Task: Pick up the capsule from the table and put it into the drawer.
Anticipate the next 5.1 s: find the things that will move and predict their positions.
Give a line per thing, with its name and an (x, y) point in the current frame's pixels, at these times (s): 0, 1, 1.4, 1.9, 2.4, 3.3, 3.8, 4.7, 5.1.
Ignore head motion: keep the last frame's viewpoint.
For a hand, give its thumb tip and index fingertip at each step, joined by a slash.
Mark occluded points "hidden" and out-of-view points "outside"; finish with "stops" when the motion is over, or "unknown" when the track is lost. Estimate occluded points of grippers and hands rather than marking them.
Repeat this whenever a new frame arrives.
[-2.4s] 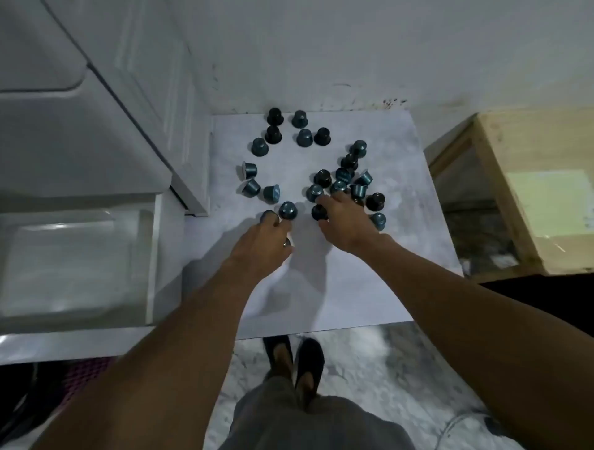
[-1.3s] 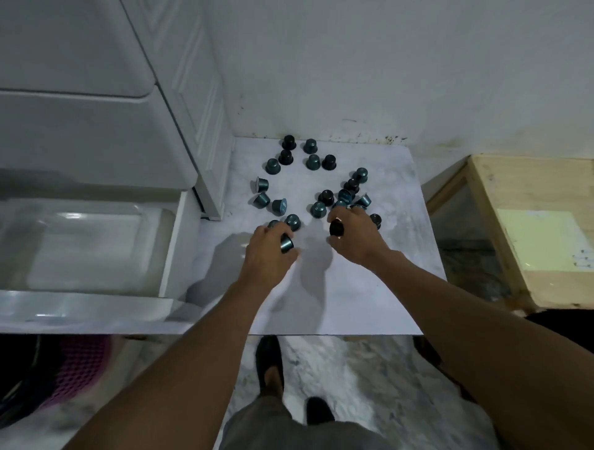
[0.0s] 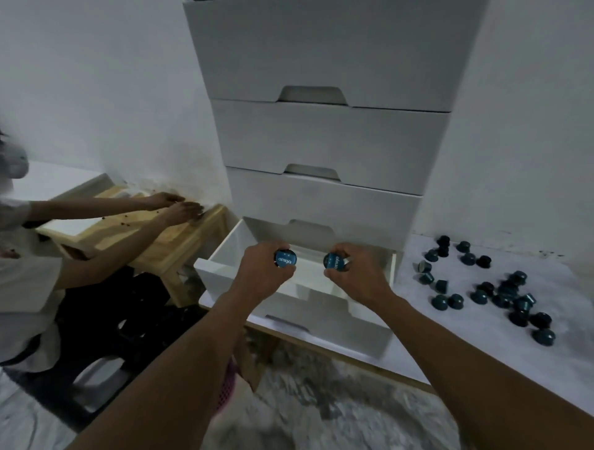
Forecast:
teal coffee capsule: (285, 259) (276, 274) (274, 280) (260, 285) stops
dark teal coffee capsule: (334, 262) (301, 280) (292, 284) (276, 289) stops
left hand: (295, 266)/(289, 254) (275, 280)/(281, 273) (274, 277)/(279, 276) (265, 282)/(267, 277) (266, 270)/(271, 267) (314, 255)/(318, 248) (444, 307)/(442, 299) (445, 295)/(443, 292) (442, 296)/(441, 294)
right hand: (324, 271)/(331, 250) (297, 286)/(298, 274) (290, 284)/(292, 281) (281, 289)/(279, 285) (281, 279)/(283, 278) (365, 285)/(381, 277) (517, 335)/(533, 320) (470, 297)/(466, 292) (458, 299)/(456, 297)

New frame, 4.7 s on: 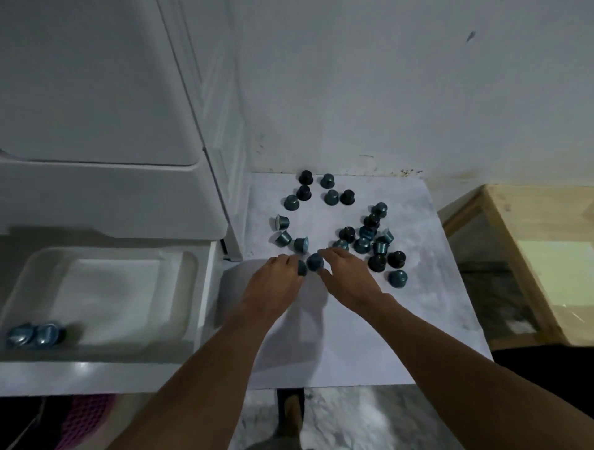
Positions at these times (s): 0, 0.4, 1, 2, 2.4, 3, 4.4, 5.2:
teal capsule with white lid: (301, 268) (301, 265) (305, 259) outside outside outside (58, 323) (41, 338)
teal coffee capsule: (315, 263) (314, 261) (336, 259) (238, 361) (22, 404) (39, 296) (96, 321) (85, 335)
left hand: (295, 271)/(296, 263) (298, 264)/(299, 258) (305, 261)/(311, 241) (176, 434)/(161, 428) outside outside (75, 318)/(83, 313) (61, 319)/(73, 314)
right hand: (322, 266)/(321, 256) (315, 261)/(315, 256) (337, 265)/(327, 243) (218, 391)/(216, 329) outside/(14, 369) (32, 313)/(40, 283) (103, 319)/(105, 315) (97, 321)/(105, 315)

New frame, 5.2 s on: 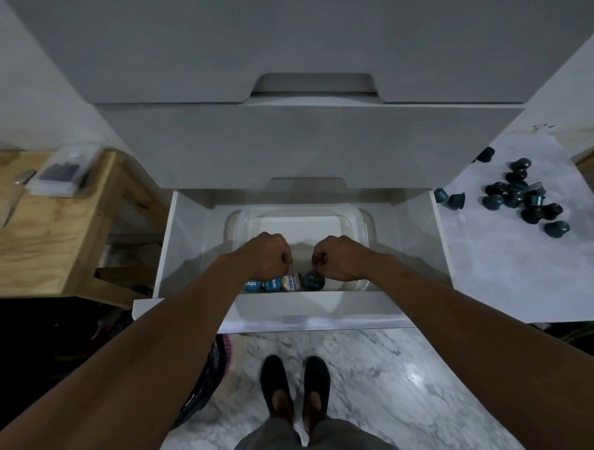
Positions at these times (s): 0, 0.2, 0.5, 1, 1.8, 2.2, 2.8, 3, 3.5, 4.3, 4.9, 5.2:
dark teal coffee capsule: (532, 214) (532, 214) (532, 214) (532, 214) (532, 214) (532, 214) (532, 214) (538, 217) (539, 213) outside outside (488, 288)
teal capsule with white lid: (557, 228) (557, 228) (557, 228) (557, 228) (557, 228) (557, 228) (556, 225) (559, 226) (579, 223) outside outside (533, 257)
left hand: (287, 267)/(289, 264) (283, 241)/(275, 231) (304, 226)/(296, 205) (498, 278)/(480, 245) outside outside/(581, 211) (547, 211)/(548, 204) (546, 212)/(544, 203) (552, 215)/(548, 204) outside outside/(585, 297) (500, 287)/(473, 264)
right hand: (317, 269)/(315, 265) (324, 246)/(326, 237) (365, 232)/(374, 210) (572, 305)/(578, 279) outside outside (562, 223)/(552, 220) (562, 222)/(553, 219) (580, 221)/(562, 213) outside outside (503, 273)/(493, 237)

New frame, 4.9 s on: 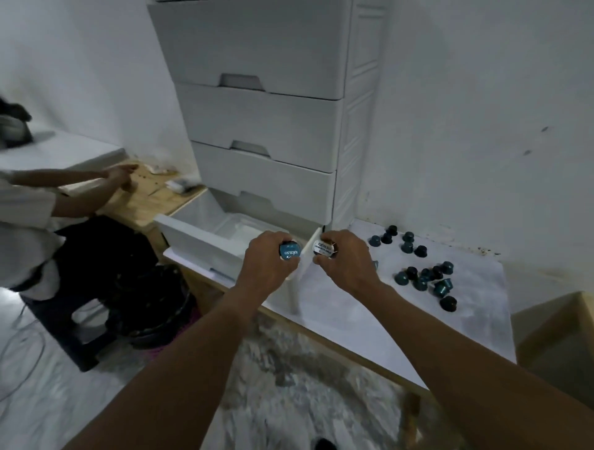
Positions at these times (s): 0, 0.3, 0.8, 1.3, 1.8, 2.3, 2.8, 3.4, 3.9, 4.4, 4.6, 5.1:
dark teal coffee capsule: (289, 250) (259, 226) (246, 222) (252, 244) (254, 252) (255, 257) stops
teal capsule with white lid: (324, 249) (287, 225) (270, 228) (264, 244) (266, 254) (264, 258) (261, 265) stops
left hand: (299, 257)/(291, 240) (267, 231)/(261, 217) (249, 226)/(250, 215) (248, 248)/(259, 240) (250, 255)/(262, 248) (253, 251)/(259, 252) (250, 255)/(255, 257) (248, 227)/(252, 224) (243, 207)/(252, 201) (318, 245)/(321, 242) (375, 261)/(375, 257) (424, 280)/(425, 277)
right hand: (314, 256)/(322, 240) (279, 233)/(284, 218) (262, 234)/(265, 227) (260, 242)/(266, 235) (258, 256)/(265, 248) (262, 251)/(266, 250) (261, 258)/(262, 258) (266, 232)/(274, 232) (270, 235)/(286, 230) (342, 278)/(361, 276) (401, 296)/(417, 294) (454, 306)/(462, 302)

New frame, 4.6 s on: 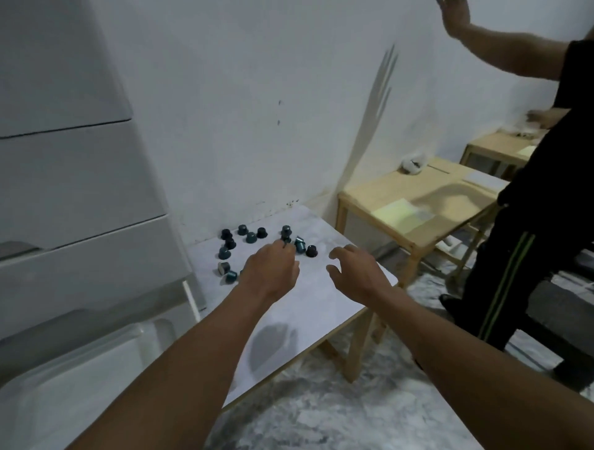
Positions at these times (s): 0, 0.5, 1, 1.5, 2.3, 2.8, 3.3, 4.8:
teal coffee capsule: hidden hidden hidden (285, 249) (278, 253) (178, 314) (45, 392) (38, 425)
dark teal coffee capsule: (311, 251) (311, 251) (311, 250) (314, 253) (306, 237) (218, 274) (110, 341) (73, 400)
left hand: (296, 256)/(288, 254) (308, 245)/(304, 243) (290, 245)/(287, 243) (294, 251)/(292, 248) (292, 249)/(279, 251) (199, 312)/(180, 308) (69, 387)/(34, 375) (31, 436)/(44, 407)
right hand: (330, 264)/(331, 254) (335, 245)/(332, 239) (310, 245)/(311, 242) (315, 248)/(317, 246) (306, 238)/(307, 233) (217, 285)/(209, 269) (106, 359)/(104, 344) (63, 414)/(63, 391)

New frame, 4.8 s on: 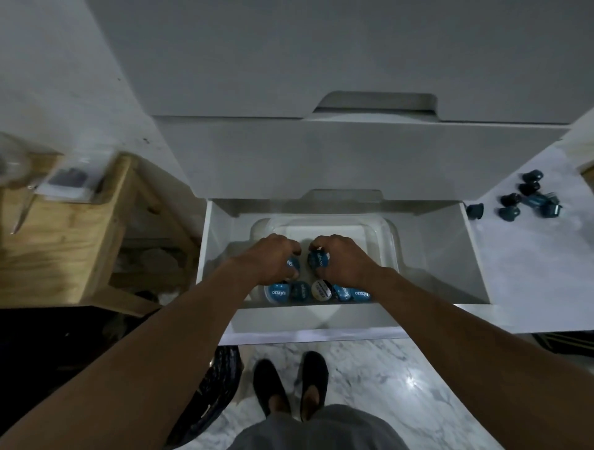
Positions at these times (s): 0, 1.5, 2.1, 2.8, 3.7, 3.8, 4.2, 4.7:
teal coffee capsule: (292, 264) (284, 269) (282, 270) (282, 270) (282, 270) (282, 270) hidden hidden
dark teal coffee capsule: (318, 259) (300, 267) (301, 271) (301, 271) (301, 271) (301, 271) hidden hidden
left hand: (296, 274)/(297, 252) (283, 259)/(281, 245) (287, 241)/(279, 229) (559, 276)/(547, 247) (557, 225)/(548, 221) (528, 219)/(526, 216) (482, 210)/(487, 204) (476, 206)/(472, 210)
right hand: (316, 269)/(312, 247) (306, 269)/(299, 250) (338, 239)/(345, 222) outside outside (585, 224)/(574, 206) (523, 210)/(510, 203) (507, 207)/(500, 205)

